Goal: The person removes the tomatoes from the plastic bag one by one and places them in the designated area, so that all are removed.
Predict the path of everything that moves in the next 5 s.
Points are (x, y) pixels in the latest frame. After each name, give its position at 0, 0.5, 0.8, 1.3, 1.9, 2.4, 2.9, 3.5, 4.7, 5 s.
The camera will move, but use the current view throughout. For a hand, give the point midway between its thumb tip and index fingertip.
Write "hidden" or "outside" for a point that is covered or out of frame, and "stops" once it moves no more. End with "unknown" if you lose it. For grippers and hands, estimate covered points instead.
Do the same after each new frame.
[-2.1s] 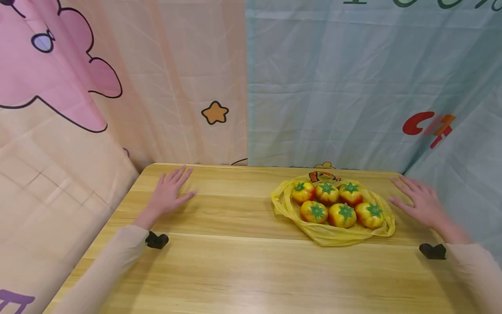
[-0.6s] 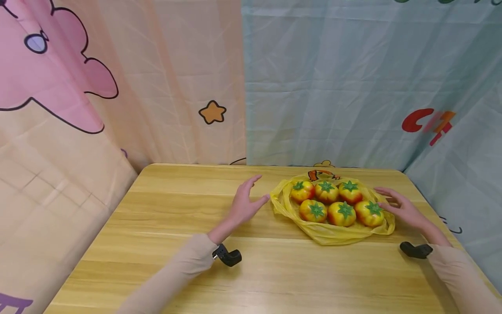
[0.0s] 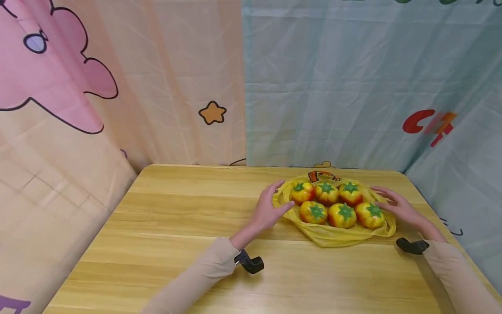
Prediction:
yellow-red tomato: (314, 212) (314, 212) (314, 212) (314, 212) (313, 213) (313, 214) (314, 214) (313, 214) (305, 209) (294, 206)
left hand: (288, 191) (299, 194) (305, 198) (313, 206) (315, 212) (316, 215) (315, 215) (314, 215) (307, 209) (296, 206)

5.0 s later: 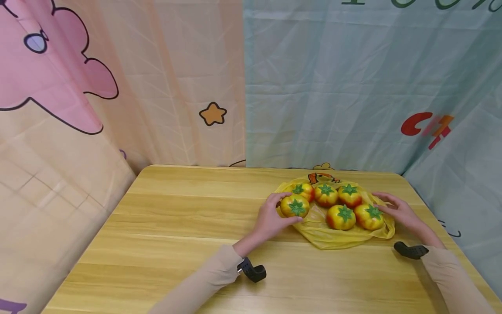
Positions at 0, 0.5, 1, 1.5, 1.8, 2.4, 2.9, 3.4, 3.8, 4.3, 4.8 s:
yellow-red tomato: (295, 207) (266, 196) (249, 191) (248, 191) (247, 190) stops
left hand: (296, 207) (267, 196) (250, 191) (246, 190) (246, 189) (246, 189) (246, 188) (247, 188) (246, 184) (248, 181) (269, 182)

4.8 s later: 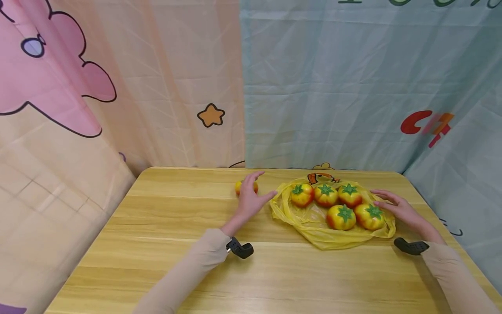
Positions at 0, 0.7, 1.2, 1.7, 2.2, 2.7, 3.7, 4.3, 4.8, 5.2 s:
yellow-red tomato: (302, 194) (302, 194) (302, 194) (301, 193) (302, 193) (301, 192) (300, 189) (281, 189) (256, 190) (237, 191)
left hand: (269, 182) (301, 185) (305, 188) (301, 190) (301, 194) unknown

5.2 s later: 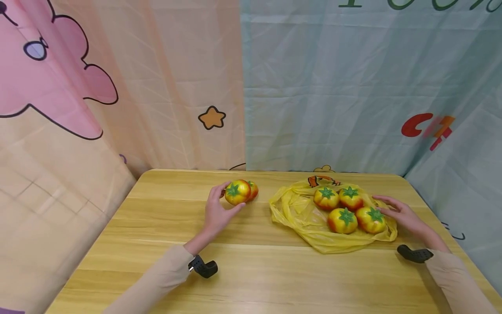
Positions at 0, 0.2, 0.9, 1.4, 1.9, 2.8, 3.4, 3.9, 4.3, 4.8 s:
yellow-red tomato: (238, 193) (231, 193) (218, 193) (223, 190) (225, 188) stops
left hand: (236, 194) (229, 194) (215, 194) (220, 191) (221, 190) (221, 191) (226, 189) (245, 191) (269, 192) (301, 200)

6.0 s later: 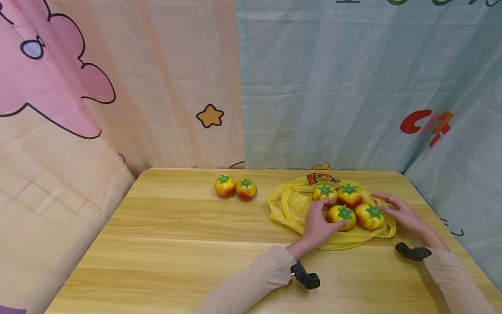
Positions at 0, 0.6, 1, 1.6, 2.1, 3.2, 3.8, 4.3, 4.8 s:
yellow-red tomato: (341, 217) (341, 218) (341, 217) (338, 216) (328, 212) (258, 204) (216, 202) (199, 195) (202, 186)
left hand: (340, 212) (341, 217) (340, 218) (336, 217) (326, 212) (253, 205) (211, 204) (194, 196) (196, 187)

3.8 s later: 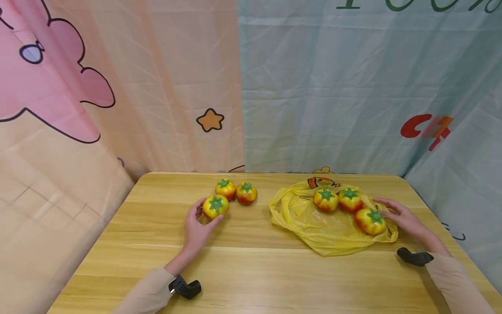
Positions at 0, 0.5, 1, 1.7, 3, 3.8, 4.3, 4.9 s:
yellow-red tomato: (216, 207) (199, 200) (201, 190) stops
left hand: (212, 208) (194, 200) (196, 191) (198, 191) (198, 186) (237, 184) (269, 185) (299, 188)

